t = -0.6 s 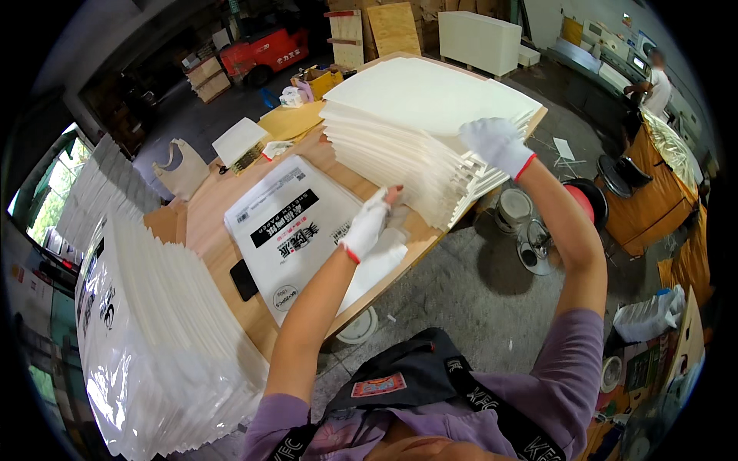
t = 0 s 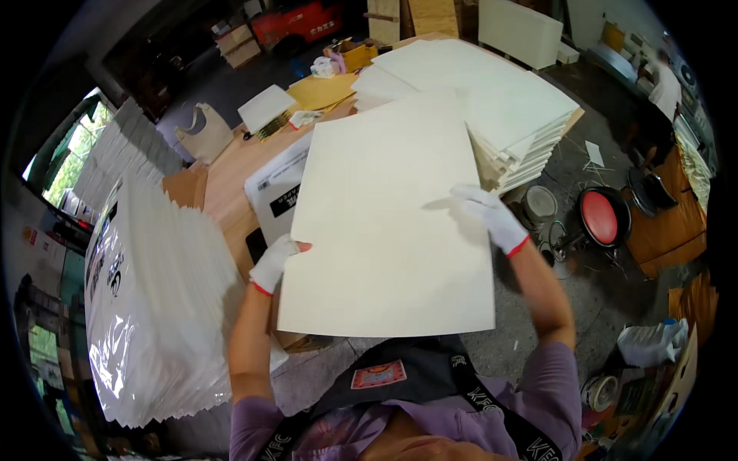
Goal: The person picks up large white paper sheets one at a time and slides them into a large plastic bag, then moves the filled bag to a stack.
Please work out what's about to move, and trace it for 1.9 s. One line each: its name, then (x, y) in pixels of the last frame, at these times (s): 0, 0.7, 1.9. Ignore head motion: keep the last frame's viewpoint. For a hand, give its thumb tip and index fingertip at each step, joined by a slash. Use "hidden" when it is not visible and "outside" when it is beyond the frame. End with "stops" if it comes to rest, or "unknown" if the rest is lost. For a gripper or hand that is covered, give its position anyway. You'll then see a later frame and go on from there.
bundle of large white paper sheets: (387, 219) (401, 237) (400, 267)
printed clear plastic bag: (277, 194) (316, 219) (310, 213)
left hand: (318, 243)/(327, 235) (355, 271)/(353, 265) (381, 285)/(392, 277)
right hand: (468, 203)/(456, 190) (423, 254)/(428, 245) (397, 248)/(402, 244)

